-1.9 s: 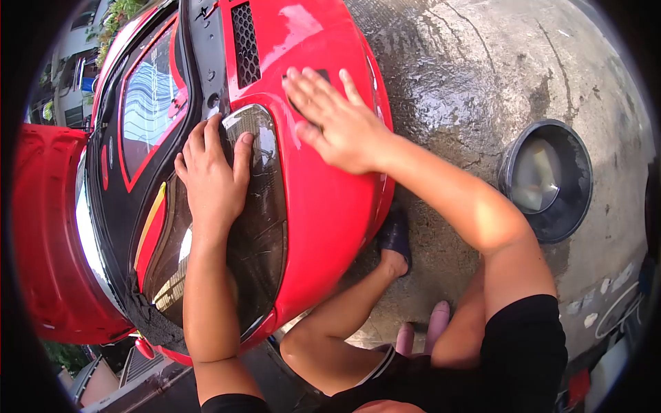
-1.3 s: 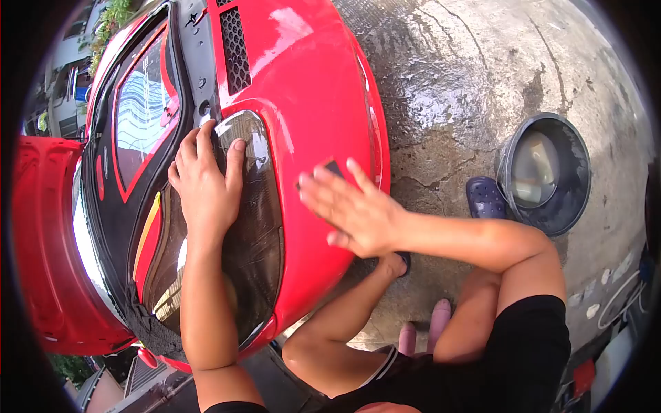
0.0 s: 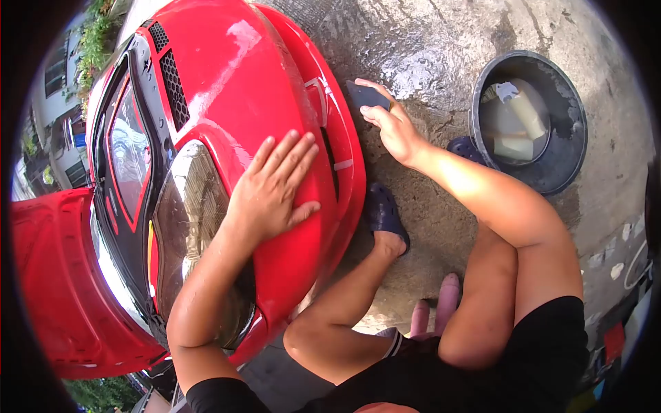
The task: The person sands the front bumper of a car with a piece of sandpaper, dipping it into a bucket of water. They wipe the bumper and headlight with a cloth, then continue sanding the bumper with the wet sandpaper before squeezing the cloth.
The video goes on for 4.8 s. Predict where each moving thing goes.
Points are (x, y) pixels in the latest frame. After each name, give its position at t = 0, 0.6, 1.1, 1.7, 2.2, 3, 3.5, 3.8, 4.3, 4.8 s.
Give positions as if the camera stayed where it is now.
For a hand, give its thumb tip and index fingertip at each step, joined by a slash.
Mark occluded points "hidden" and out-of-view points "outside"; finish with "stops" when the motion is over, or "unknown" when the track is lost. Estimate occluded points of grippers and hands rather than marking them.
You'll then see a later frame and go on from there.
dark sandpaper on an orange sanding pad: (370, 98) (363, 112) (286, 191) (300, 203) (310, 193) (308, 165) (312, 200) (317, 216) (296, 138) (295, 128)
left hand: (317, 204)/(312, 145) (319, 239)/(319, 189) unknown
right hand: (363, 104)/(355, 86) (359, 114)/(352, 95) (278, 221)/(278, 170) (295, 239)/(287, 193) (301, 231)/(303, 182) (295, 201)/(301, 152) (305, 237)/(304, 192) (309, 255)/(307, 211) (294, 176)/(289, 129) (287, 161)/(287, 115)

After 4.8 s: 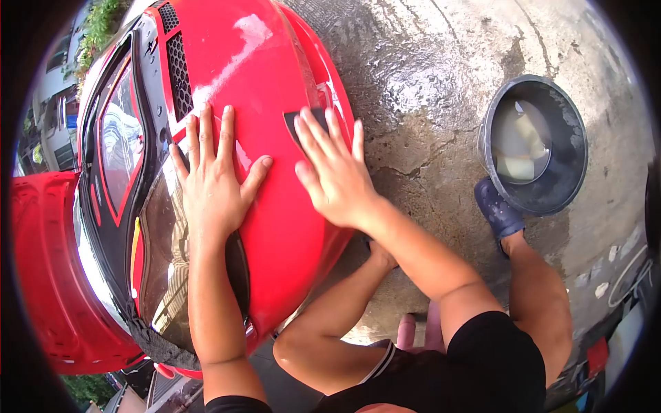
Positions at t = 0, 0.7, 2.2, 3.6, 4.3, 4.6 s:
dark sandpaper on an orange sanding pad: (309, 132) (305, 122) (522, 112) (332, 203) (327, 146) (312, 106)
right hand: (297, 167)/(302, 118) (295, 153)/(299, 106) (516, 111)/(511, 96) (321, 234)/(331, 183) (318, 177)/(327, 128) (305, 136)/(314, 91)

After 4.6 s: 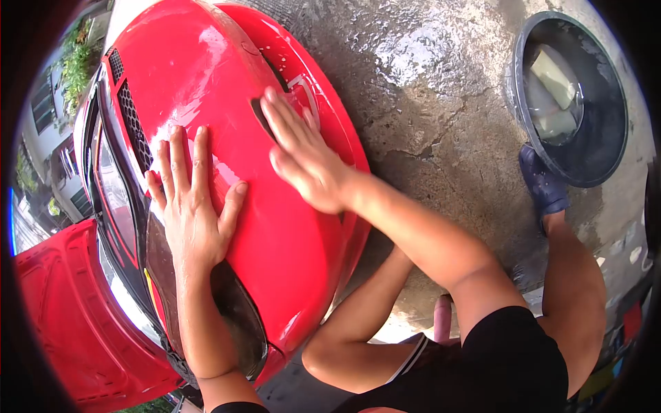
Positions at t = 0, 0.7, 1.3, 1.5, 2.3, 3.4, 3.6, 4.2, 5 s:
dark sandpaper on an orange sanding pad: (271, 119) (322, 222) (309, 195) (243, 68) (315, 193) (318, 186) (306, 176) (263, 129) (243, 72)
right hand: (270, 159)/(270, 99) (321, 262)/(314, 202) (311, 239)/(305, 177) (243, 94)/(247, 53) (318, 234)/(310, 173) (318, 219)/(308, 164) (314, 219)/(306, 162) (279, 173)/(259, 114) (249, 104)/(249, 59)

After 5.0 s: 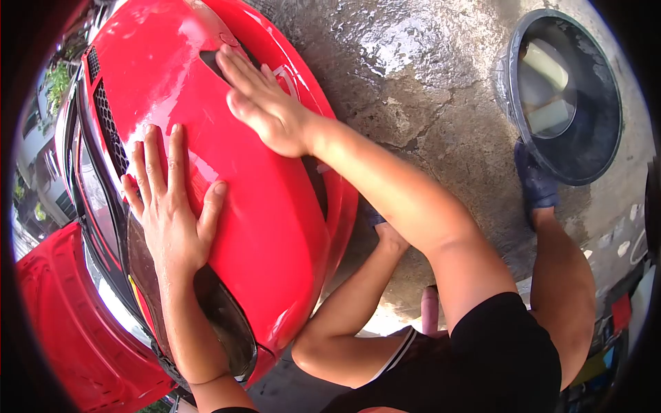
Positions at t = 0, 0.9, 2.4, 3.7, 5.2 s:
dark sandpaper on an orange sanding pad: (219, 66) (282, 155) (245, 65) (236, 68) (297, 201)
right hand: (226, 100)/(226, 51) (288, 199)/(280, 137) (250, 93)/(247, 53) (235, 103)/(239, 56) (309, 242)/(290, 185)

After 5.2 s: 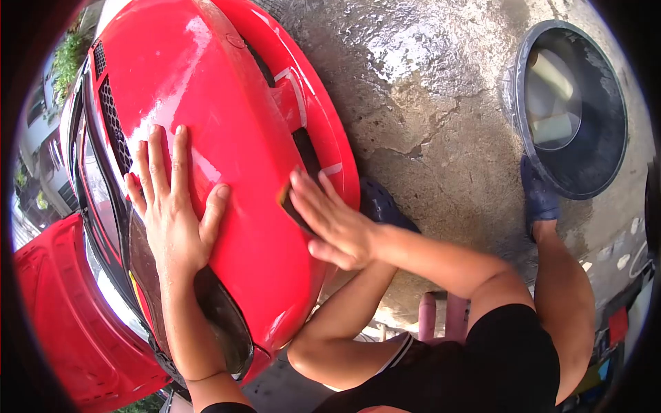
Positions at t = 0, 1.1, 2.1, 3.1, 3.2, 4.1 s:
dark sandpaper on an orange sanding pad: (299, 206) (313, 234) (312, 209) (255, 79) (291, 144) (259, 115)
right hand: (309, 247)/(292, 191) (316, 266)/(307, 214) (319, 256)/(311, 200) (263, 115)/(258, 70) (297, 184)/(288, 128) (260, 158)/(259, 94)

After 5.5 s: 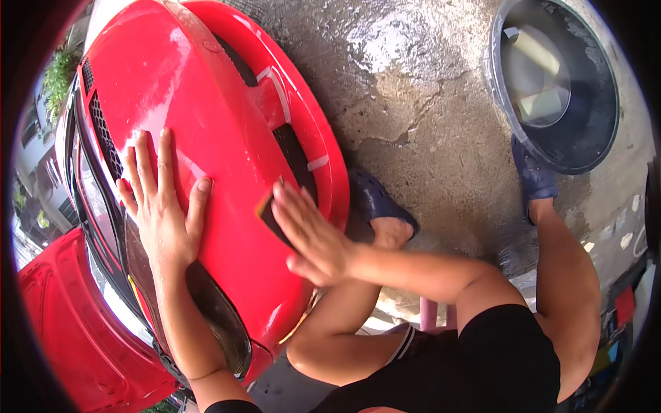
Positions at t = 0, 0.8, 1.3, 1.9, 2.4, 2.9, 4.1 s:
dark sandpaper on an orange sanding pad: (279, 219) (244, 133) (228, 140) (274, 180) (578, 35) (518, 58) (525, 56)
left hand: (203, 176)/(164, 129) (206, 178)/(165, 131) (203, 178)/(164, 130) (203, 178)/(167, 126) (298, 206)/(275, 148) (258, 118)/(246, 83) (239, 98)/(232, 66)
right hand: (289, 265)/(278, 209) (255, 190)/(245, 123) (244, 180)/(227, 117) (293, 210)/(265, 163) (581, 49)/(577, 19) (515, 50)/(515, 41) (531, 46)/(524, 35)

